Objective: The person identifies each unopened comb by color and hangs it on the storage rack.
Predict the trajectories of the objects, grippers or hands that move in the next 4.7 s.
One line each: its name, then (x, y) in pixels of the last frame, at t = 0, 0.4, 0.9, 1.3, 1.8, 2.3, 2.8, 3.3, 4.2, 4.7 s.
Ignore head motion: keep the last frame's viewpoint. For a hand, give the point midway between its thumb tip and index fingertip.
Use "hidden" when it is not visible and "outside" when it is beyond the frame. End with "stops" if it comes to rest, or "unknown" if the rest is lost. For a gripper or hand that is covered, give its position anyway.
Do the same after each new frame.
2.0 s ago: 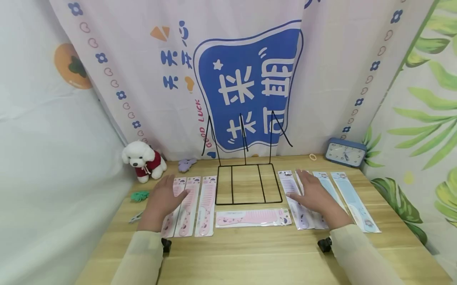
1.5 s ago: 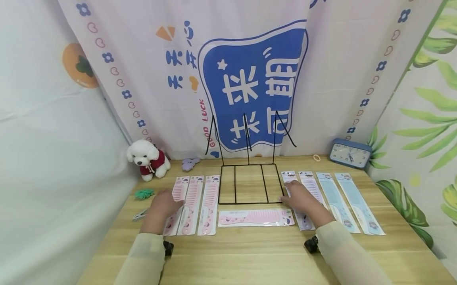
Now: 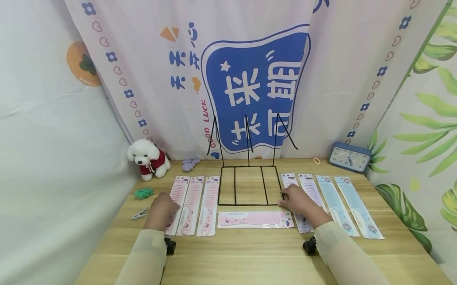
pink comb in plastic packaging: (176, 204) (174, 204) (170, 188) (185, 177) (195, 179) (198, 178) (203, 169) (212, 153) (217, 145) (217, 144)
left hand: (165, 205) (161, 203) (157, 187) (174, 179) (183, 181) (185, 181) (193, 171) (201, 155) stops

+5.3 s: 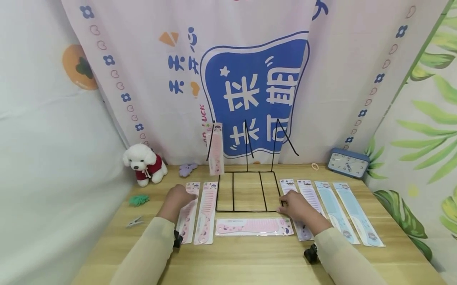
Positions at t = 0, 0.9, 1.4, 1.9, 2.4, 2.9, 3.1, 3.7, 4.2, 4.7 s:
pink comb in plastic packaging: (189, 212) (185, 212) (177, 202) (178, 180) (189, 184) (197, 185) (197, 184) (200, 178) (206, 160) (209, 157)
left hand: (184, 194) (177, 202) (166, 191) (168, 176) (177, 181) (185, 181) (185, 180) (189, 172) (196, 157) (198, 152)

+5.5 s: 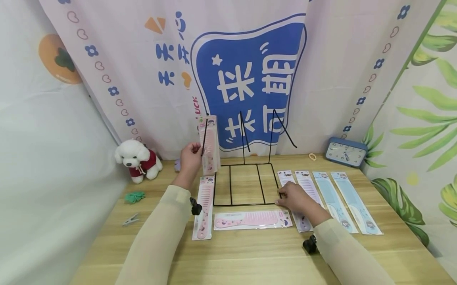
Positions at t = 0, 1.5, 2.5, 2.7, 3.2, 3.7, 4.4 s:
pink comb in plastic packaging: (204, 207) (204, 207) (187, 206) (186, 206) (185, 204) (185, 201) (191, 192)
left hand: (196, 148) (200, 181) (178, 204) (174, 205) (175, 202) (172, 199) (177, 197)

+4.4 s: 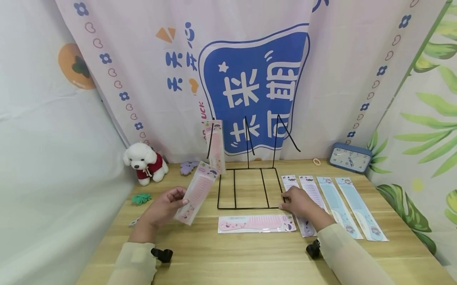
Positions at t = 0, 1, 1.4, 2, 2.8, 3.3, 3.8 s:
pink comb in plastic packaging: (196, 193) (197, 186) (199, 185) (204, 167) (210, 153) (215, 150) (216, 149)
left hand: (183, 198) (184, 192) (185, 190) (193, 170) (198, 161) (203, 161) (203, 161)

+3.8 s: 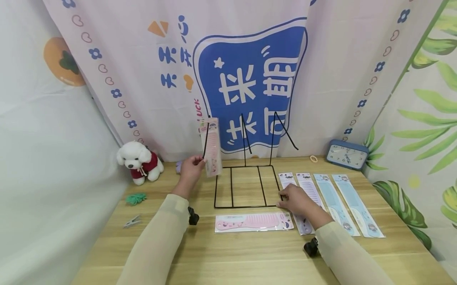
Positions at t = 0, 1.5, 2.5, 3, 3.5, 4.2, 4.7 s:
pink comb in plastic packaging: (254, 222) (254, 222) (240, 226) (236, 198) (217, 184) (206, 182) (204, 182)
left hand: (199, 160) (235, 222) (221, 226) (214, 203) (204, 195) (197, 194) (195, 193)

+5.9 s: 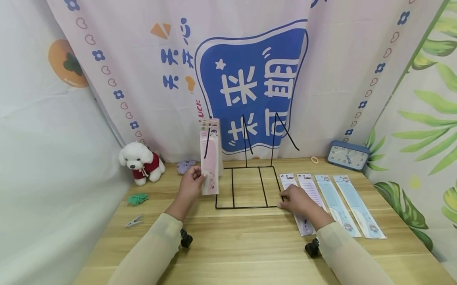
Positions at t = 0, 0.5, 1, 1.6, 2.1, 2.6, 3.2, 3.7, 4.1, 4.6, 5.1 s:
pink comb in plastic packaging: (209, 162) (210, 155) (212, 152) stops
left hand: (199, 173) (201, 167) (202, 166) (200, 170) (210, 186) (214, 197) stops
right hand: (272, 199) (272, 198) (272, 198) (272, 198) (272, 199) (273, 198) (272, 198) (272, 199) (272, 198) (272, 197) (305, 189)

